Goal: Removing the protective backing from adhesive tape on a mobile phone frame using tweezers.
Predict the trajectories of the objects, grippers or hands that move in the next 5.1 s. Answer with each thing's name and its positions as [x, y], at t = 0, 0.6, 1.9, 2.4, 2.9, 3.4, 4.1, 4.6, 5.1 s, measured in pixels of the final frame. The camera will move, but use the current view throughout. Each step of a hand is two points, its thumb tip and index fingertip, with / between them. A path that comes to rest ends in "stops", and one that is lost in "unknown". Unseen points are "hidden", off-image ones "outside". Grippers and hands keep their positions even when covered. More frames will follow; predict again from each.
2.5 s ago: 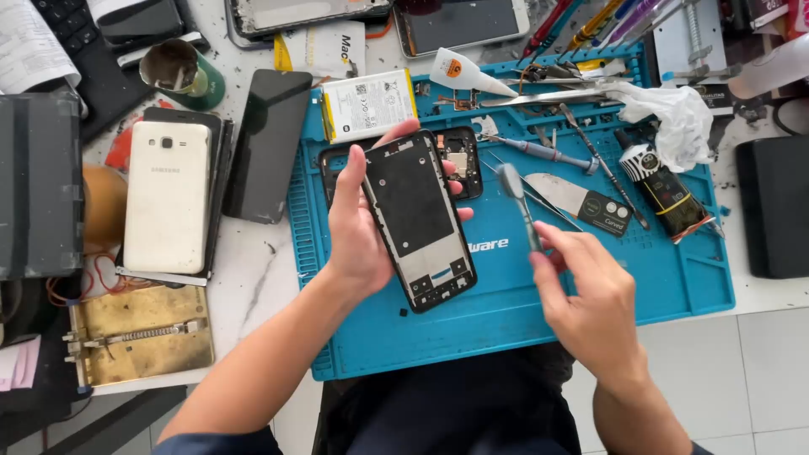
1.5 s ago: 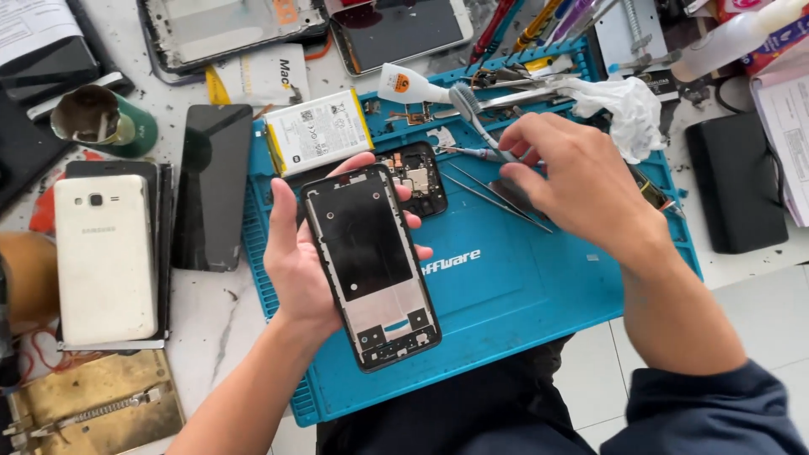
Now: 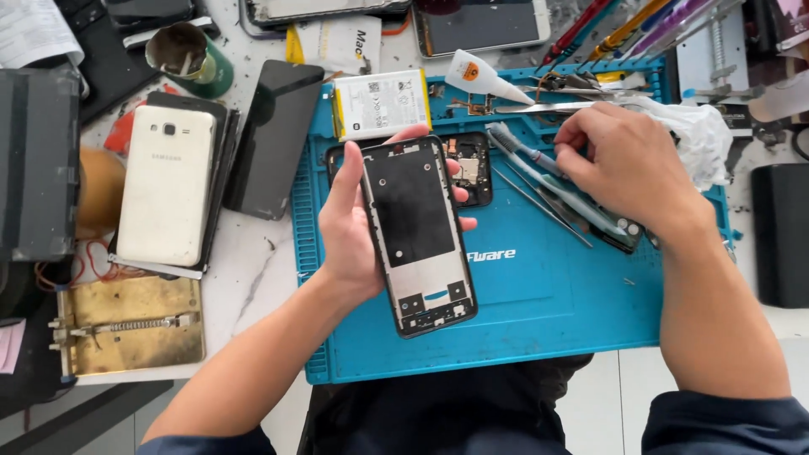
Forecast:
black phone frame with silver plate: [418, 236] [414, 216] [426, 207] [435, 212] [444, 213] [444, 219] [450, 226] stops
small metal blade: hidden [494, 198] [476, 207] [492, 219] [478, 209] [464, 198] [469, 198] [476, 201] [485, 210]
left hand: [350, 145]/[431, 130] [369, 190]/[376, 149] [390, 183]/[376, 155] [415, 186]/[389, 163] [443, 211]/[399, 178] [462, 231]/[410, 191] [487, 257]/[439, 190] [499, 274]/[437, 151] [488, 290]/[431, 148]
right hand: [566, 149]/[566, 149] [500, 207]/[493, 190] [488, 205]/[478, 201] [503, 217]/[492, 218] [492, 212]/[485, 208] [475, 203]/[471, 197] [473, 201]/[475, 200] [476, 202]/[485, 201] [492, 212]/[498, 215]

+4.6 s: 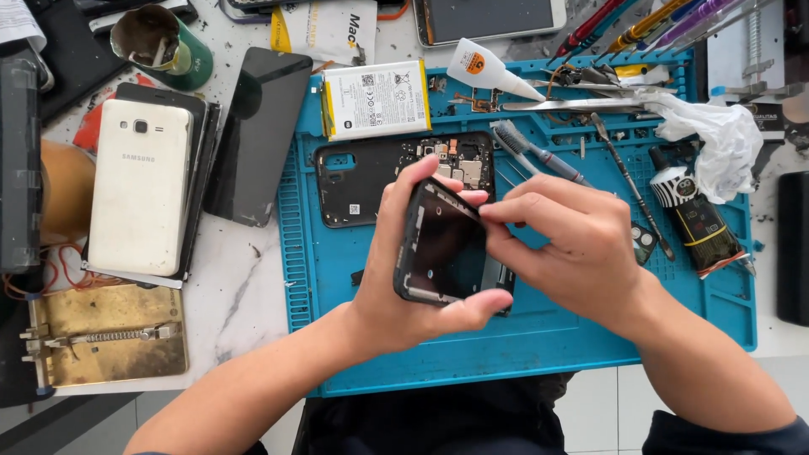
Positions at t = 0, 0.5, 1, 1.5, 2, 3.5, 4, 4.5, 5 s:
black phone frame with silver plate: [451, 246] [453, 246] [446, 260] [449, 257] [457, 259] [464, 271] [453, 268] [446, 272] [455, 273]
small metal blade: [480, 216] [489, 223] [456, 203] [440, 187] [444, 192] [490, 228] [468, 220] [425, 200] [429, 199]
left hand: [504, 304]/[437, 164] [491, 324]/[430, 160] [489, 347]/[430, 175] [491, 334]/[425, 169] [496, 337]/[431, 178] [499, 299]/[424, 188] [487, 294]/[413, 192] [489, 340]/[409, 183] [487, 339]/[409, 185]
right hand: [480, 217]/[490, 216] [497, 225]/[504, 229] [463, 207]/[464, 206] [455, 192]/[449, 194] [463, 202]/[459, 194] [507, 236]/[502, 227] [487, 230]/[483, 220] [447, 205]/[433, 198] [454, 207]/[440, 196]

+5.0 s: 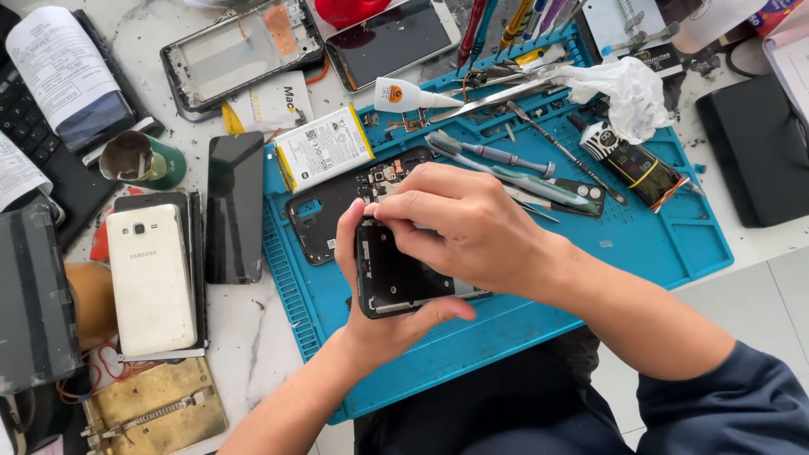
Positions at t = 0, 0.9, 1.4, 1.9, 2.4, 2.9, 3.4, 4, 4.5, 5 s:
black phone frame with silver plate: [415, 269] [421, 266] [420, 261] [423, 255] [425, 259] [400, 235] [388, 242] stops
grey-green toothbrush: [508, 173] [508, 173] [508, 173] [508, 173] [508, 173] [508, 173] [514, 176] [538, 168] [523, 267] [484, 248]
small metal blade: [373, 215] [400, 220] [407, 218] [448, 223] [469, 215] [477, 206] [490, 207] stops
left hand: [458, 317]/[356, 209] [463, 323]/[360, 207] [460, 318]/[358, 204] [460, 310]/[356, 197] [468, 318]/[360, 202] [411, 243]/[319, 177] [377, 219]/[315, 174] [387, 236]/[335, 184] stops
right hand: [390, 215]/[376, 210] [409, 214]/[404, 214] [417, 216]/[414, 214] [460, 220]/[454, 218] [476, 212]/[472, 210] [482, 205]/[485, 205] [539, 182]/[534, 166] [575, 193]/[557, 169] [561, 285]/[532, 262] [527, 262]/[491, 240]

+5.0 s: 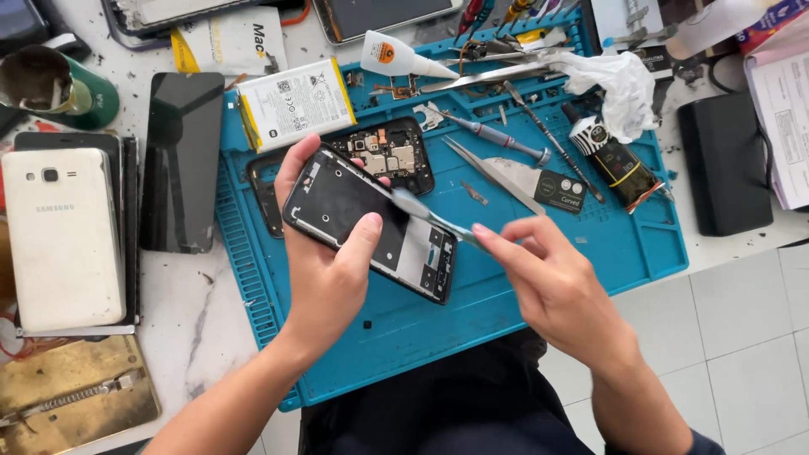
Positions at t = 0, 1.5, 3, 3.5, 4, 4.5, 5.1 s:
black phone frame with silver plate: [370, 224] [379, 228] [389, 309] [389, 296] [403, 300] [410, 290] [418, 286]
grey-green toothbrush: [468, 235] [463, 224] [437, 231] [511, 234] [593, 296] [497, 247] [448, 255]
left hand: [375, 214]/[318, 142] [383, 218]/[329, 142] [300, 189]/[444, 197] [347, 191]/[429, 179] [401, 236]/[429, 182] [423, 246]/[432, 196] [417, 234]/[424, 191]
right hand: [511, 253]/[478, 228] [500, 246]/[473, 219] [476, 255]/[456, 227] [518, 274]/[532, 227] [566, 308]/[564, 299] [514, 284]/[518, 247] [496, 285]/[465, 257]

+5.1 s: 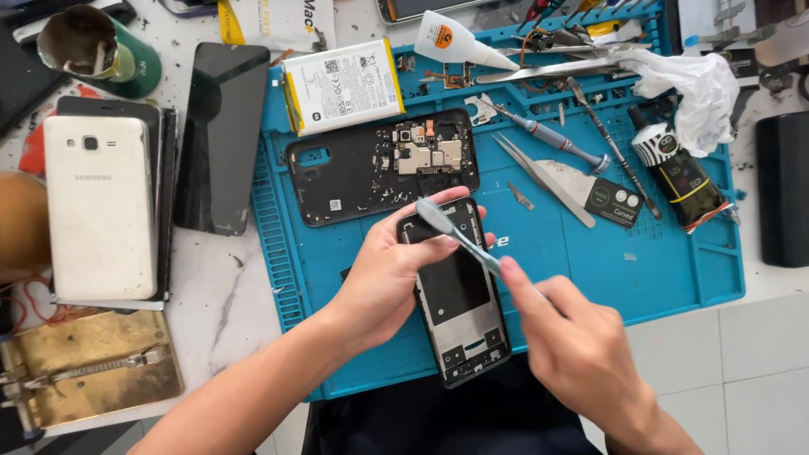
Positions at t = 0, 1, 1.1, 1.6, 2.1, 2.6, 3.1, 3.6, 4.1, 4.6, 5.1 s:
black phone frame with silver plate: [455, 292] [456, 293] [455, 292] [449, 291] [439, 294] stops
grey-green toothbrush: [490, 262] [582, 168] [557, 158] [533, 148] [498, 128] stops
silver metal tweezers: [547, 182] [547, 182] [547, 182] [547, 182] [596, 193] [566, 161] [566, 185] [566, 190] [561, 193] stops
left hand: [460, 238]/[469, 190] [461, 238]/[467, 190] [461, 240]/[469, 189] [459, 231]/[475, 191] [449, 231]/[469, 188] [434, 210]/[453, 172] [437, 212]/[454, 177] stops
right hand: [536, 298]/[508, 265] [581, 200]/[605, 159] [570, 189]/[579, 160] [518, 175]/[524, 148] [580, 144]/[563, 144] [533, 169]/[505, 101] [474, 197]/[464, 190] [470, 204]/[462, 194] [468, 204]/[458, 197] stops

